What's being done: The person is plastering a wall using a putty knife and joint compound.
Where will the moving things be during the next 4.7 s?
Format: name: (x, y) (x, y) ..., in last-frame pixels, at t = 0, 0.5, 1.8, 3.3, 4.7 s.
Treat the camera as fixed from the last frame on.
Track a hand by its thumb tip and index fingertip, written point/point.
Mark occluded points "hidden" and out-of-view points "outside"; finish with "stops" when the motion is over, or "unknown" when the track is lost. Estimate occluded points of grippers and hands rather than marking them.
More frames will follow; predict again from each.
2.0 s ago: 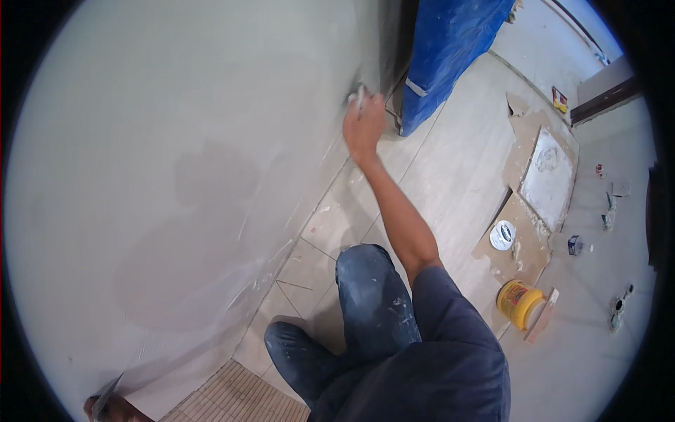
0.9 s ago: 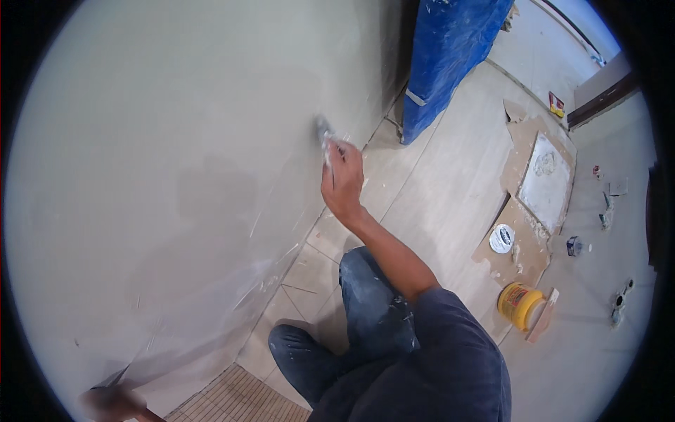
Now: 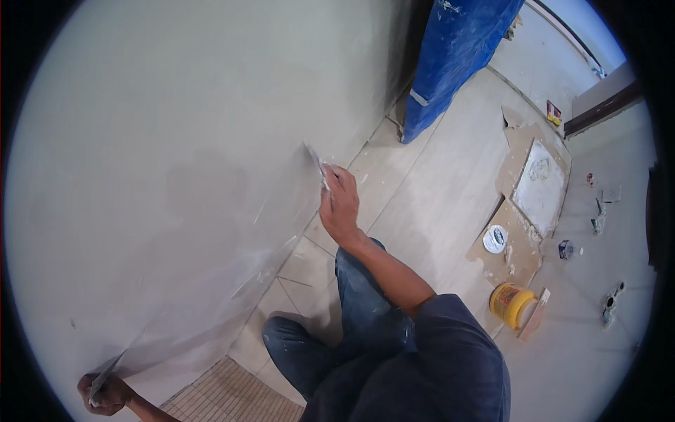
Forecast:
small metal putty knife: (316, 165) (344, 172) (336, 193) (342, 182) (327, 203)
wide metal taping knife: (102, 376) (102, 375) (101, 375) (93, 401) (93, 396)
left hand: (88, 388)/(95, 377) (85, 382)/(91, 372) (89, 382)/(84, 372) (77, 392)/(80, 395) (81, 389)/(82, 392)
right hand: (330, 181)/(330, 166) (345, 171)/(344, 168) (338, 189)/(339, 183) (344, 178)/(347, 172) (327, 196)/(329, 191)

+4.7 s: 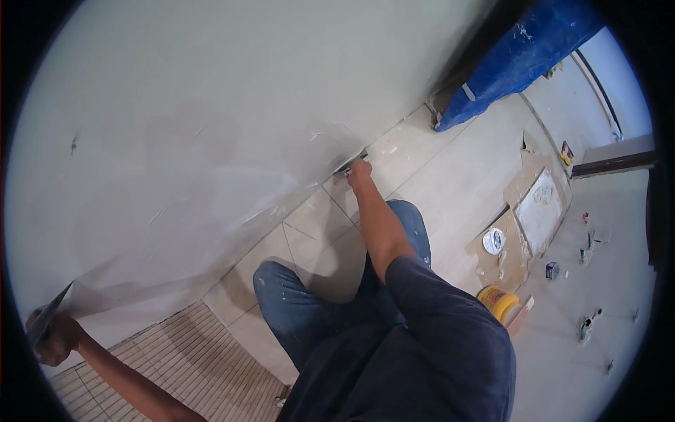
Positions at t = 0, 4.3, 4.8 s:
small metal putty knife: (351, 164) (325, 191) (323, 189)
right hand: (353, 156)/(355, 154) (325, 189)/(323, 182) (324, 180)/(323, 177)

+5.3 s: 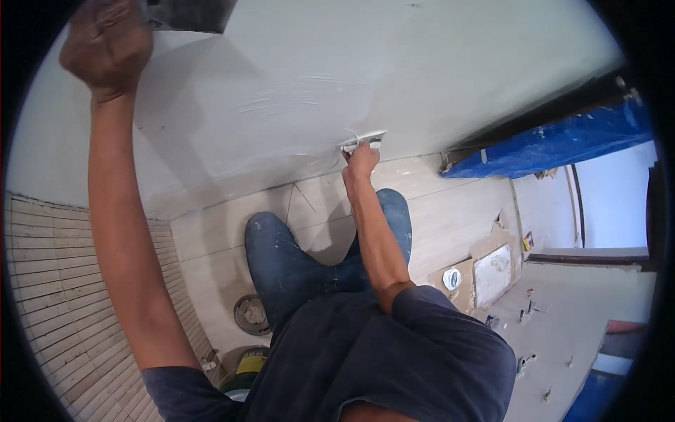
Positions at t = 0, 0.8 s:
small metal putty knife: (362, 142) (414, 111)
right hand: (361, 138)/(361, 131) (420, 124)/(422, 102)

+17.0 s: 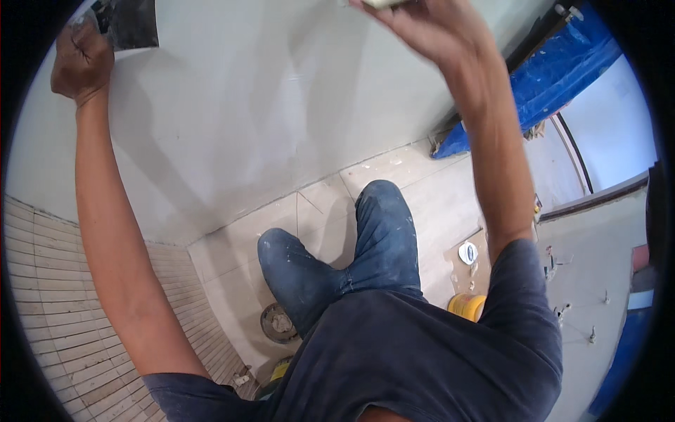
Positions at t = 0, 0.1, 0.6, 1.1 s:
small metal putty knife: (380, 3) (385, 32) (398, 137) (328, 197)
wide metal taping knife: (127, 23) (124, 19) (204, 105) (287, 190)
right hand: outside (425, 35)/(396, 18) (408, 154)/(407, 128) (354, 211)/(333, 211)

